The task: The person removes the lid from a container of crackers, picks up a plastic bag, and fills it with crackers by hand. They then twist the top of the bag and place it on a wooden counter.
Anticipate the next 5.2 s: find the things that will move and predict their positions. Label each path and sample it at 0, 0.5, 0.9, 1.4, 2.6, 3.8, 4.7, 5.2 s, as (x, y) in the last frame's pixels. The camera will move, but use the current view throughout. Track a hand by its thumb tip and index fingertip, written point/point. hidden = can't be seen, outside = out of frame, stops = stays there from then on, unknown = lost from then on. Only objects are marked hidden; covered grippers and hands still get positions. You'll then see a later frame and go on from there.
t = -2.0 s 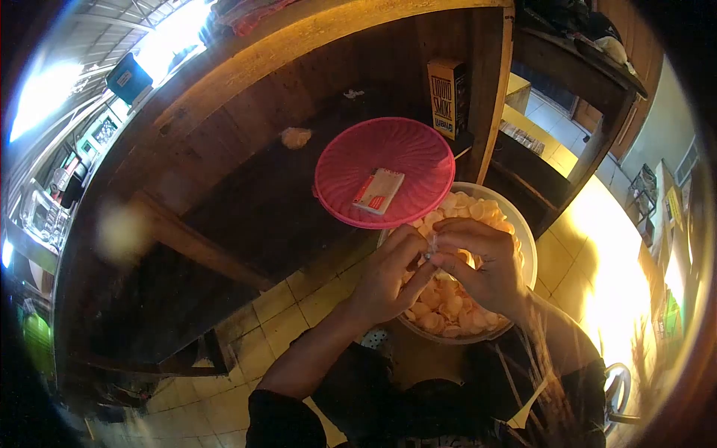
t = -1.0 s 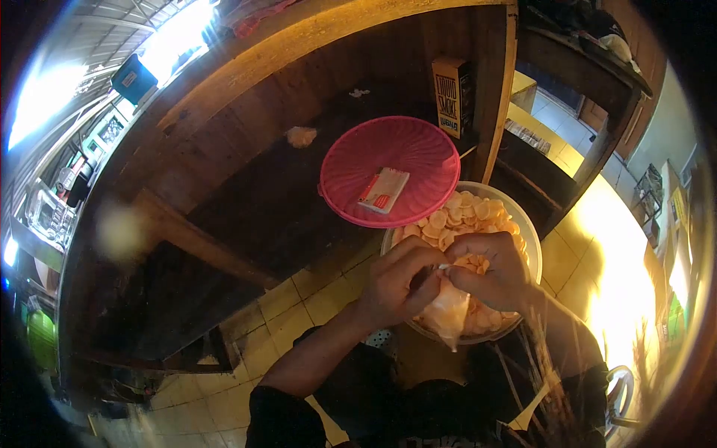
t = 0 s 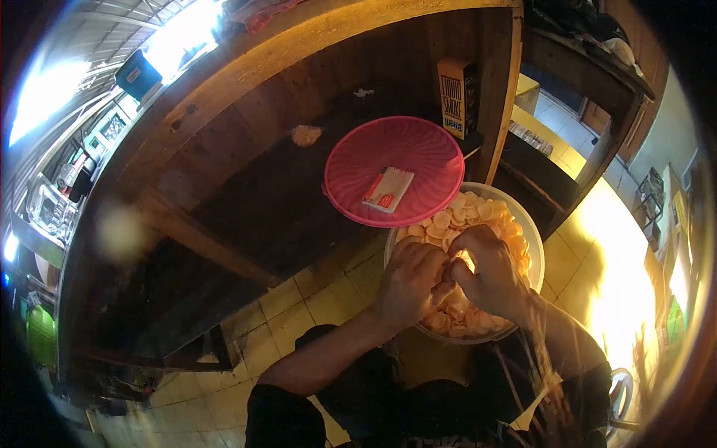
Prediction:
small clear plastic bag of crackers: (451, 289) (445, 287) (444, 283) (443, 291) (258, 155) stops
red and white pack of plastic bags: (388, 189) (388, 189) (388, 189) (388, 189) (388, 189) (388, 207) (400, 205) (427, 221)
pale orange round cracker: hidden hidden hidden hidden (468, 242) (433, 259) hidden hidden
left hand: (449, 275)/(445, 263) (445, 278)/(437, 266) (429, 256)/(427, 251) (444, 268)/(447, 256) (361, 210)/(356, 185) (373, 220)/(381, 215) (390, 219)/(389, 213) (429, 245)/(429, 236)
right hand: (457, 264)/(455, 251) (451, 279)/(451, 265) (450, 263)/(445, 252) (459, 269)/(461, 263) (469, 253)/(458, 232) (449, 266)/(442, 253) (454, 281)/(442, 270) (444, 245)/(441, 236)

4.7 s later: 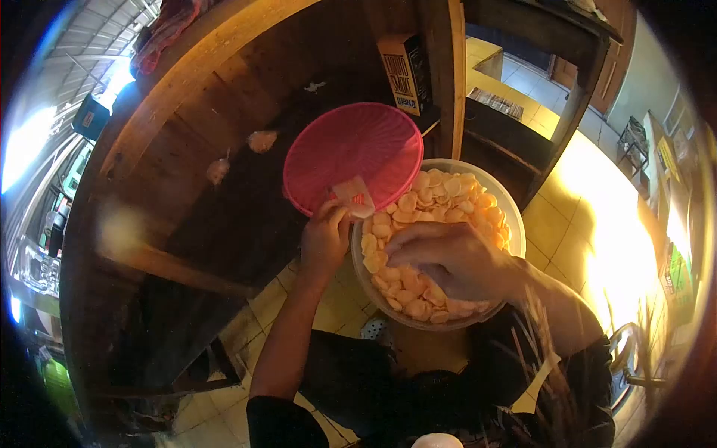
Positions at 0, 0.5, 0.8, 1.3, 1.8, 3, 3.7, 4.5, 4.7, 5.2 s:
red and white pack of plastic bags: (354, 197) (381, 210) (387, 220) (360, 189) (354, 183) stops
clear plastic bag: hidden hidden (389, 228) (398, 228) (438, 269) (395, 245) (389, 239) (383, 243) (390, 240) (396, 243)
handful of orange crackers: hidden hidden hidden hidden hidden hidden hidden (426, 258) (424, 224) (414, 228)
left hand: (347, 213)/(346, 207) (388, 235)/(387, 225) (392, 236)/(387, 225) (343, 210)/(341, 198) (403, 254)/(407, 208) (401, 230)/(400, 230) (366, 231)/(366, 223) (369, 232)/(378, 225) (383, 238)/(388, 221) (413, 245)/(405, 216)
right hand: (411, 273)/(395, 263) (405, 232)/(400, 223) (404, 230)/(399, 226) (424, 205)/(424, 211) (416, 233)/(416, 242) (403, 262)/(408, 247) (412, 243)/(414, 243) (436, 267)/(429, 255) (425, 240)/(414, 205) (413, 241)/(402, 209)

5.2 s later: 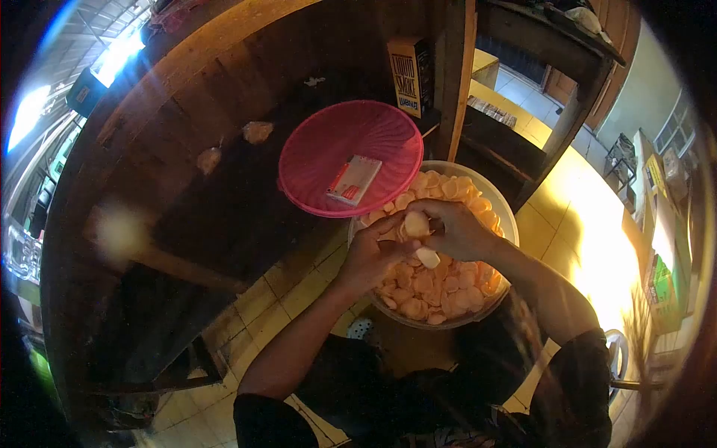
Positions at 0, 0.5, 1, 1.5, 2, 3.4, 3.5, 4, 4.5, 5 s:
handful of orange crackers: hidden hidden hidden hidden hidden hidden hidden hidden (427, 241) (408, 232)
left hand: (417, 243)/(407, 215) (405, 239)/(403, 219) (410, 250)/(409, 225) (405, 247)/(413, 232) (374, 232)/(380, 232) (402, 246)/(405, 229) (387, 241)/(391, 228) (371, 232)/(380, 235) (387, 241)/(389, 224) (405, 245)/(399, 217)
right hand: (415, 240)/(406, 207) (413, 230)/(404, 210) (413, 241)/(412, 210) (410, 245)/(404, 210) (414, 288)/(409, 277) (413, 250)/(402, 210) (413, 250)/(402, 212) (439, 295)/(437, 287) (420, 247)/(417, 235) (410, 235)/(398, 236)

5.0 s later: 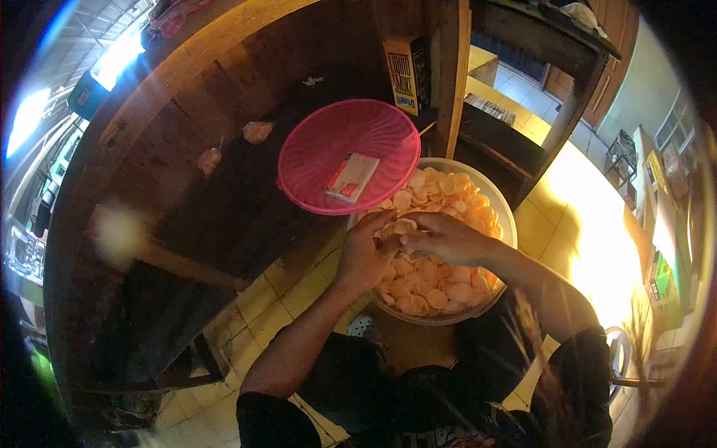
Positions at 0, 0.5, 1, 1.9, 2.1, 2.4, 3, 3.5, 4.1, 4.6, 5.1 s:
clear plastic bag: (398, 240) (406, 251) (400, 252) (402, 244) (408, 250) (407, 245) (410, 241) (403, 263) (396, 276) (397, 282) (402, 270)
handful of orange crackers: (404, 227) (413, 229) (420, 231) (407, 233) hidden hidden hidden hidden hidden hidden hidden
left hand: (402, 240)/(396, 213) (414, 240)/(409, 226) (406, 232)/(401, 224) (403, 234)/(399, 214) (409, 235)/(405, 220) (399, 234)/(401, 220) (393, 232)/(390, 219) (415, 234)/(403, 208) (404, 254)/(407, 253) (400, 263)/(403, 260) (411, 270)/(408, 268)
right hand: (405, 230)/(394, 231) (415, 248)/(409, 238) (407, 248)/(402, 222) (413, 241)/(407, 226) (412, 247)/(407, 231) (423, 241)/(419, 223) (433, 225)/(412, 218) (406, 248)/(408, 237) (411, 218)/(412, 215) (414, 244)/(401, 237) (421, 226)/(418, 218)

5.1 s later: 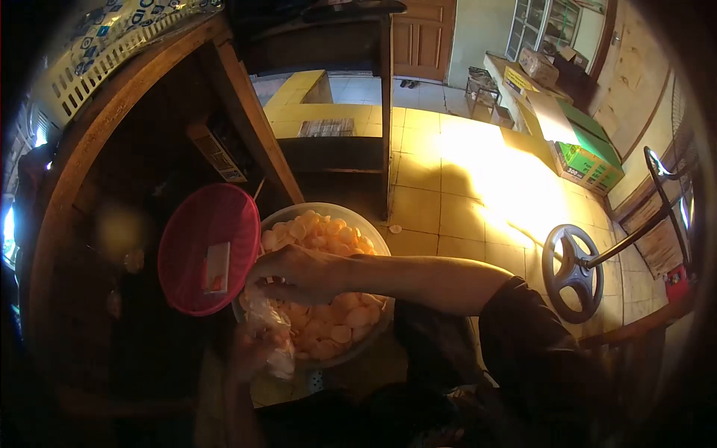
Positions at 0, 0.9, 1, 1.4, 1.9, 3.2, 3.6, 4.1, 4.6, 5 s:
clear plastic bag: (274, 337) (271, 348) (271, 348) (265, 340) (286, 353) (281, 358) (265, 281) (209, 311) (196, 332) (200, 325)
left hand: (285, 332)/(285, 329) (270, 319)/(271, 309) (268, 325)/(270, 314) (268, 324)/(275, 320) (291, 320)/(294, 307) (285, 326)/(293, 310) (294, 309)/(287, 297) (244, 319)/(270, 292) (221, 309)/(241, 293) (241, 316)/(254, 331)
right hand: (264, 295)/(258, 290) (272, 320)/(254, 308) (268, 315)/(253, 303) (262, 270)/(253, 261) (251, 312)/(240, 312) (237, 321)/(229, 323) (263, 268)/(264, 269) (287, 362)/(266, 355) (256, 338)/(265, 323) (255, 289)/(277, 308)

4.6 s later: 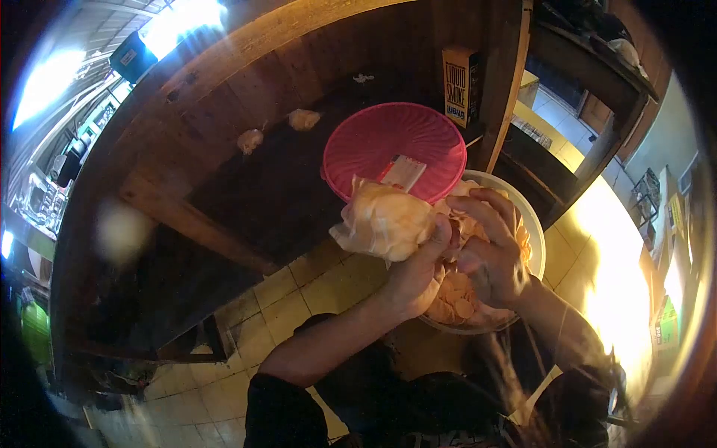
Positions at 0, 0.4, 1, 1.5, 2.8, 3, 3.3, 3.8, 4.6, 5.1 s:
clear plastic bag: (384, 222) (400, 219) (424, 181) (417, 205) (409, 205) (407, 203) (403, 200) (404, 192) (396, 202) (388, 200)
left hand: (433, 220)/(453, 219) (461, 240)/(456, 260) (433, 220)/(457, 235) (419, 210)/(425, 222) (405, 210)/(414, 222) (416, 211)/(430, 224) (423, 214)/(445, 212) (411, 214)/(419, 218) (427, 224)/(456, 220) (423, 218)/(428, 258)
right hand: (453, 268)/(468, 260) (488, 228)/(478, 254) (472, 242)/(469, 232) (471, 238)/(476, 217) (470, 237)/(476, 231) (466, 237)/(469, 231) (462, 241)/(463, 233) (466, 256)/(463, 206) (442, 284)/(447, 277) (465, 231)/(461, 250)

